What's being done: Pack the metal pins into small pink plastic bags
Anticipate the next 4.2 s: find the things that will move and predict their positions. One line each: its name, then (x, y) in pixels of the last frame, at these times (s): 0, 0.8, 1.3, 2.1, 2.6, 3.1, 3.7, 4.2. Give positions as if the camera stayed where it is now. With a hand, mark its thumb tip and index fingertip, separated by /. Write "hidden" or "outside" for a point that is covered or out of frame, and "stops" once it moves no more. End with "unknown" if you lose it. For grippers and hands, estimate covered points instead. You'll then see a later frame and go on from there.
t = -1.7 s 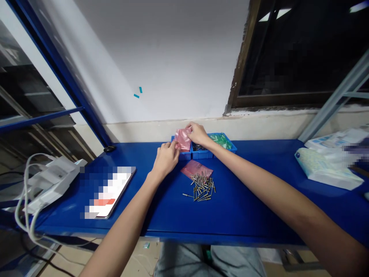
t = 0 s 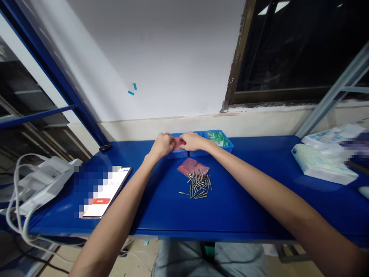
metal pin: hidden hidden (194, 171) (196, 164) (202, 161) (203, 158) stops
right hand: (181, 147)/(182, 146) (204, 166)/(202, 170) (204, 166)/(204, 171) (203, 165)/(203, 170) (205, 160)/(205, 165) (204, 160)/(205, 164) (203, 159)/(202, 158) (205, 157)/(205, 160)

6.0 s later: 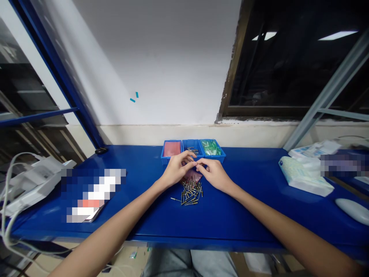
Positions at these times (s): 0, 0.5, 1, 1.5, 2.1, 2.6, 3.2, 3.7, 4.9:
metal pin: hidden hidden hidden hidden (185, 177) (189, 166) (193, 164) stops
left hand: (196, 163)/(197, 160) (195, 166)/(194, 165) (190, 156)/(189, 152) (183, 160)/(185, 159) (182, 177)/(187, 178) (186, 166)/(189, 168) (193, 165)/(194, 163) (191, 164)/(194, 164) (190, 165)/(192, 166)
right hand: (196, 165)/(194, 169) (196, 165)/(195, 170) (198, 155)/(198, 158) (197, 165)/(196, 167) (193, 171)/(193, 176) (193, 170)/(191, 172) (195, 167)/(195, 172) (196, 164)/(197, 171) (196, 165)/(195, 169)

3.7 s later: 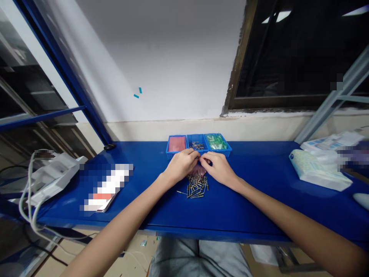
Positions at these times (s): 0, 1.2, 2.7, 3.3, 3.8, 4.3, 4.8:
left hand: (197, 158)/(199, 159) (196, 160)/(198, 161) (197, 156)/(198, 152) (200, 161)/(206, 160) (198, 157)/(202, 148) (200, 156)/(198, 154) (189, 150)/(192, 146)
right hand: (202, 159)/(203, 166) (201, 160)/(200, 164) (199, 161)/(198, 164) (201, 155)/(201, 158) (201, 157)/(200, 157) (201, 157)/(199, 159) (203, 156)/(199, 156)

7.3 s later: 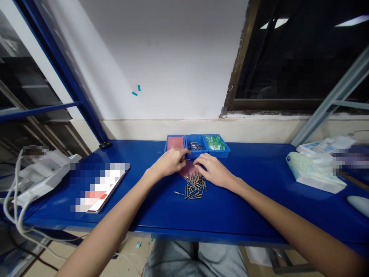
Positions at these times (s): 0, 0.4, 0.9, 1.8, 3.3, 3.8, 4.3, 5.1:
metal pin: (189, 163) (193, 159) (196, 157) (197, 158) (202, 145) hidden hidden hidden
left hand: (183, 162)/(190, 158) (188, 160)/(193, 159) (197, 158)/(196, 155) (196, 158)/(198, 157) (189, 147)/(186, 145) (185, 148)/(185, 146) (188, 161)/(192, 161) (187, 174)/(191, 176)
right hand: (197, 165)/(194, 166) (198, 163)/(194, 161) (197, 160)/(196, 164) (197, 161)/(197, 165) (204, 146)/(201, 147) (203, 161)/(199, 162) (200, 166)/(196, 170) (199, 167)/(197, 173)

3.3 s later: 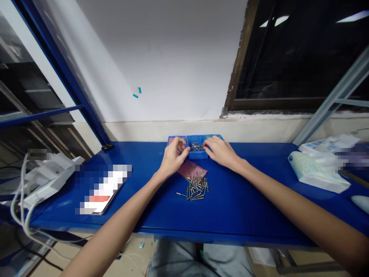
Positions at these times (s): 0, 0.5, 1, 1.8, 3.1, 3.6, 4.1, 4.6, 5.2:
metal pin: hidden hidden hidden (190, 176) (194, 166) (196, 164) stops
left hand: (190, 149)/(187, 146) (186, 150)/(186, 148) (190, 163)/(194, 162) (189, 176)/(193, 178) (190, 165)/(195, 166) (194, 164)/(196, 164) (196, 161)/(196, 160) (196, 164)/(203, 157) (200, 162)/(197, 163)
right hand: (205, 148)/(202, 149) (204, 162)/(200, 163) (202, 168)/(198, 171) (200, 169)/(199, 174) (199, 167)/(198, 172) (199, 168)/(197, 171) (199, 164)/(199, 170) (200, 161)/(200, 164) (200, 164)/(199, 168)

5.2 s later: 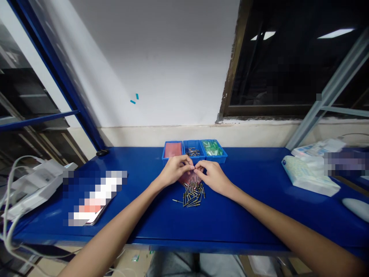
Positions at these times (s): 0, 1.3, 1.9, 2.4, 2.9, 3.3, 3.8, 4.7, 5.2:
metal pin: (177, 201) (177, 200) (184, 175) (193, 169) (193, 167) (195, 168) (195, 164) (195, 163) (195, 166)
left hand: (196, 167)/(193, 168) (181, 200)/(178, 193) (183, 178)/(184, 178) (191, 171)/(191, 170) (191, 169)/(192, 169) (191, 169)/(193, 168) (195, 164)/(193, 164) (191, 164)/(197, 163) (194, 166)/(194, 165)

